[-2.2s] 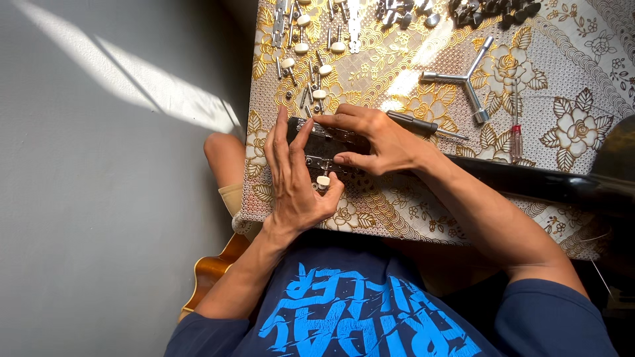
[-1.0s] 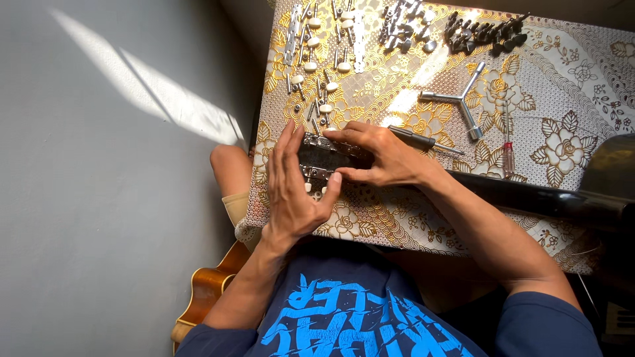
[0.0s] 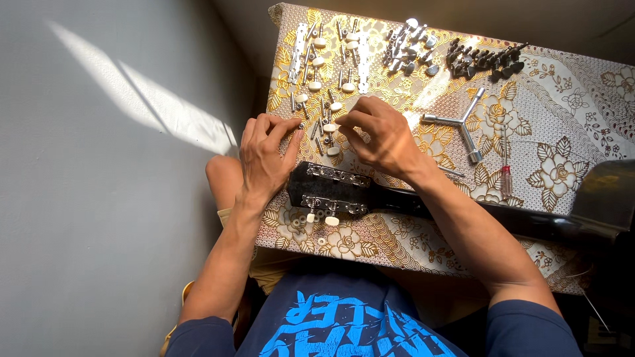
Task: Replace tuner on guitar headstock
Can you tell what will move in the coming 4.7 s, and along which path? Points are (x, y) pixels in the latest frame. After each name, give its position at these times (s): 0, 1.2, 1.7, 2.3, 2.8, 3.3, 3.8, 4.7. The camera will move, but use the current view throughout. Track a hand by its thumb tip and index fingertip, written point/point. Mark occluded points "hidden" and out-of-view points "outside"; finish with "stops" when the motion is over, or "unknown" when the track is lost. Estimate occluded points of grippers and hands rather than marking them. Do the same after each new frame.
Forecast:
small round tuner gear: (302, 125) (302, 125) (297, 125) hidden hidden (301, 201) hidden hidden
metal tuner post: (315, 131) (315, 131) (315, 131) (312, 129) (310, 127) (358, 199) (424, 201) (361, 237)
left hand: (301, 131)/(297, 123) (312, 130)/(287, 116) (296, 133)/(292, 123) (284, 128)/(280, 125) (267, 144)/(263, 132) (305, 208)/(300, 196) (355, 243)/(359, 241) (361, 249)/(363, 238)
right hand: (343, 125)/(342, 128) (354, 114)/(350, 114) (348, 118)/(344, 121) (305, 128)/(314, 127) (320, 134)/(325, 133) (365, 202)/(364, 199) (421, 197)/(417, 184) (368, 242)/(366, 238)

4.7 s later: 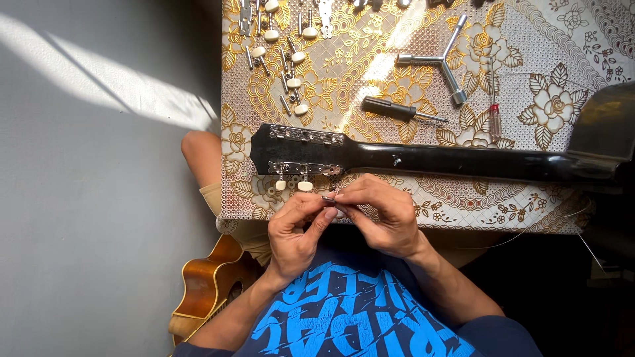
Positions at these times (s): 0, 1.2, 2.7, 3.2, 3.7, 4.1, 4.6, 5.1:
left hand: (334, 212)/(335, 201) (297, 183)/(295, 193) (290, 195)/(279, 150) (289, 149)/(288, 149) (291, 153)/(292, 150) (297, 157)/(286, 142) stops
right hand: (338, 204)/(335, 200) (337, 177)/(331, 156) (333, 175)/(332, 152) (342, 194)/(338, 197) (335, 184)/(332, 182) (314, 157)/(315, 154) stops

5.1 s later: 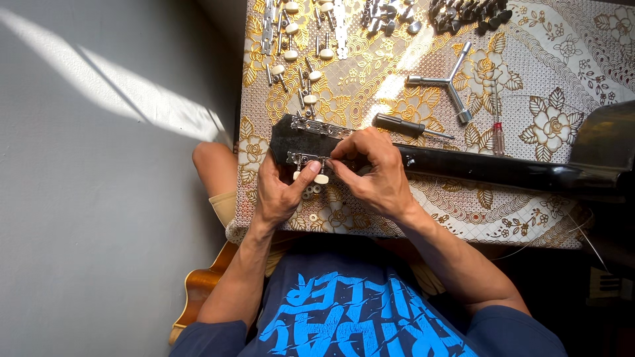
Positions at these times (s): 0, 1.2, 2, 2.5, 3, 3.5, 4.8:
right hand: (329, 163)/(333, 159) (330, 164)/(329, 162) (347, 192)/(344, 191) (332, 185)/(330, 189) (343, 166)/(339, 159) (336, 160)/(333, 160) (332, 163)/(335, 158)

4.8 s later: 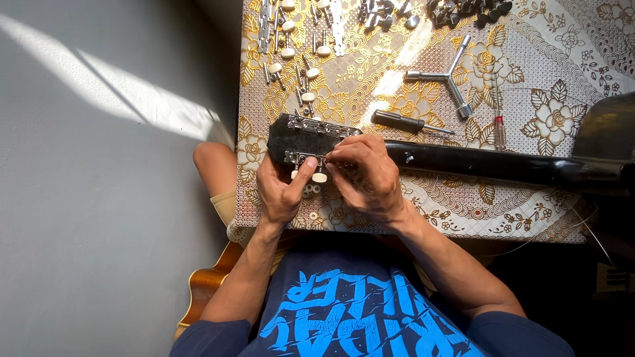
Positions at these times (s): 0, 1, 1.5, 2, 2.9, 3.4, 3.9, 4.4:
right hand: (330, 162)/(332, 157) (330, 158)/(328, 163) (327, 164)/(323, 168) (330, 161)/(327, 156) (346, 156)/(342, 150) (342, 166)/(337, 164) (333, 197)/(320, 198) (320, 179)/(309, 188)

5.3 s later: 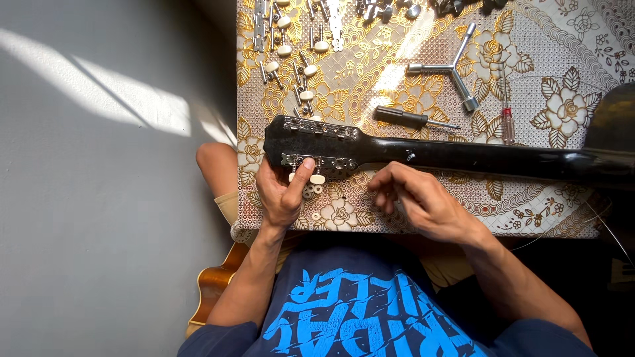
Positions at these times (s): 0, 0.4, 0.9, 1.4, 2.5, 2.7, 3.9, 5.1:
tiny silver screw: hidden (383, 175) (399, 176) (380, 171) (326, 159) (325, 160) hidden hidden
right hand: (397, 190)/(372, 195) (388, 176)/(379, 173) (407, 183)/(379, 156) (385, 170)/(377, 164) (329, 162)/(327, 161) (328, 163)/(329, 158) (324, 166)/(324, 109) (322, 165)/(319, 123)

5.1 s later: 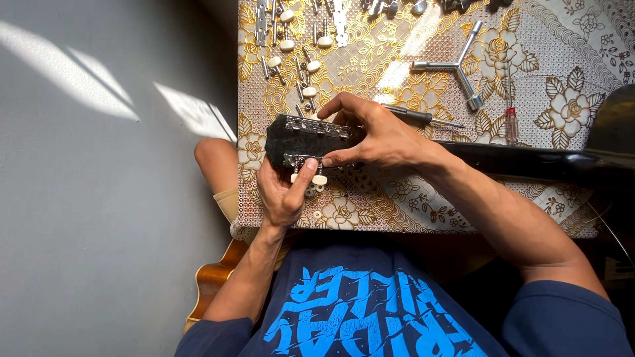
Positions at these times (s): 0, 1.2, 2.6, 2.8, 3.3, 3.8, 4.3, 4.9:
left hand: (314, 163)/(301, 148) (309, 155)/(267, 115) (312, 159)/(270, 119) (309, 159)/(267, 119) (337, 181)/(266, 116) (335, 182)/(266, 118) (323, 173)/(262, 119) (308, 166)/(267, 115)
right hand: (326, 162)/(323, 119) (367, 171)/(338, 163) (343, 156)/(335, 146) (338, 145)/(319, 149) (333, 148)/(316, 148) (330, 147)/(324, 151) (326, 143)/(326, 151) (368, 198)/(349, 193)

